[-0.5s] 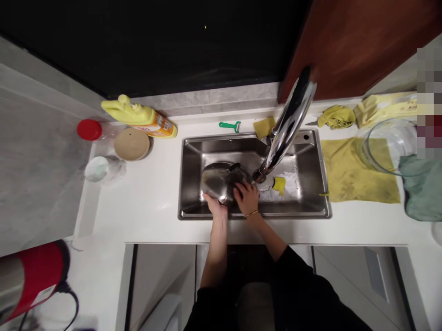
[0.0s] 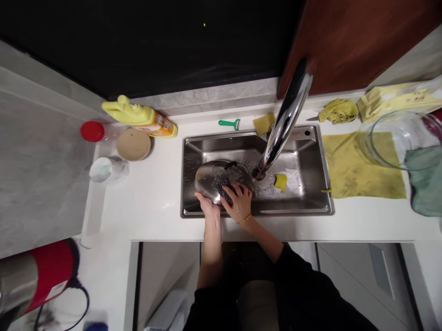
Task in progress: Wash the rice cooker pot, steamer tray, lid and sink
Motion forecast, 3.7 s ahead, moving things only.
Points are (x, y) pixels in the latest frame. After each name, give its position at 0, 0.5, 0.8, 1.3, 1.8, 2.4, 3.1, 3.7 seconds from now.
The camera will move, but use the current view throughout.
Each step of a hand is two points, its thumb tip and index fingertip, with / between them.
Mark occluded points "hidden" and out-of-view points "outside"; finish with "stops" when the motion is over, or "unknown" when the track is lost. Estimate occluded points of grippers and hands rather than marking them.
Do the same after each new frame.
stainless steel lid with black handle: (224, 179) (222, 178) (223, 182) (203, 183) (203, 182) (216, 175) (228, 174) (239, 180)
steel wool scrubber: (227, 195) hidden hidden hidden hidden hidden (232, 180) (230, 173)
right hand: (222, 199)/(223, 188) (256, 167)/(246, 174) (257, 175)/(243, 178) (245, 178)/(229, 177) (243, 173)/(225, 173) (220, 171)/(218, 176) (228, 184)/(231, 175) (233, 183)/(226, 174)

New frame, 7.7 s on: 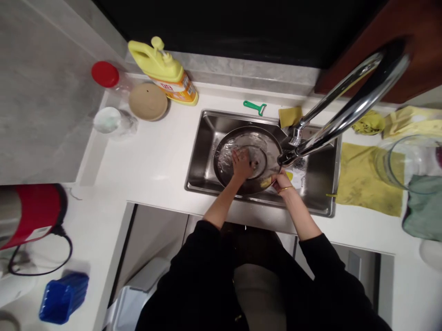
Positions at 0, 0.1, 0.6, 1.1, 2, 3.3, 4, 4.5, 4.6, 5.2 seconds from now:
stainless steel lid with black handle: (249, 159) (247, 159) (252, 158) (251, 159) (250, 164) (230, 150) (222, 153) (231, 149) (229, 149) (229, 137)
left hand: (253, 161)/(244, 151) (262, 156)/(251, 146) (272, 172)/(273, 159) (252, 154)/(243, 146) (261, 166)/(266, 155) (229, 141)/(233, 142) (190, 156)/(209, 152) (209, 153)/(196, 140) (211, 152)/(194, 138) (203, 147)/(185, 125)
right hand: (271, 176)/(275, 170) (271, 177)/(274, 170) (274, 177)/(278, 168) (273, 180)/(277, 169) (270, 186)/(275, 173) (235, 178)/(247, 156) (256, 141)/(251, 148) (245, 147)/(248, 143) (243, 147)/(246, 143) (226, 151)/(225, 158)

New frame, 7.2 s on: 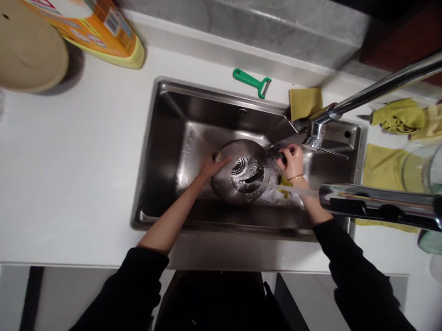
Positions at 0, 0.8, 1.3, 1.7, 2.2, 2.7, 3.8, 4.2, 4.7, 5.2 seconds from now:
stainless steel lid with black handle: (240, 172) (244, 174) (246, 175) (247, 175) (253, 171) (247, 176) (248, 176) (246, 176) (246, 175) (246, 179)
steel wool scrubber: (280, 156) (254, 170) (258, 169) (259, 168) (271, 178) (279, 173) (277, 169) (276, 179) (251, 200) (264, 206)
left hand: (231, 157)/(221, 155) (241, 161)/(226, 157) (245, 162)/(229, 157) (246, 163)/(232, 155) (249, 163)/(234, 155) (244, 161)/(230, 157) (244, 161)/(229, 157) (240, 160)/(225, 157) (243, 161)/(227, 156) (237, 155)/(231, 164)
right hand: (277, 159)/(277, 152) (254, 168)/(246, 164) (255, 172)/(247, 171) (258, 169)/(253, 167) (245, 185)/(238, 186) (270, 165)/(269, 166) (269, 167)/(271, 163) (270, 177)/(272, 178) (249, 203)/(249, 203) (315, 143)/(314, 152)

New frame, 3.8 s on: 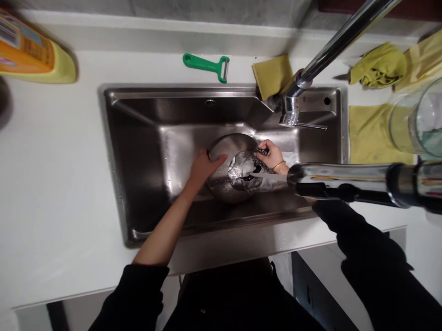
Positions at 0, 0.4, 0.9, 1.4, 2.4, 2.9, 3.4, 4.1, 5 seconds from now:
stainless steel lid with black handle: (234, 168) (233, 169) (233, 168) (231, 173) (161, 182) (93, 225) hidden hidden hidden
steel wool scrubber: (261, 154) (264, 164) (244, 191) (254, 195) (301, 213) hidden hidden hidden hidden
left hand: (226, 155)/(211, 153) (222, 155)/(207, 154) (225, 155)/(209, 153) (215, 150)/(213, 161) (80, 240)/(163, 223) unknown
right hand: (255, 154)/(256, 149) (258, 164)/(261, 164) (243, 195)/(242, 195) (292, 118)/(293, 129) (206, 182)/(214, 182) (182, 217)/(174, 181) unknown

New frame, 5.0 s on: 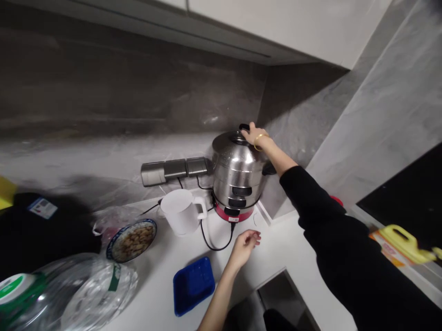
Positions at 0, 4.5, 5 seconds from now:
left hand: (260, 231)/(260, 235) outside outside

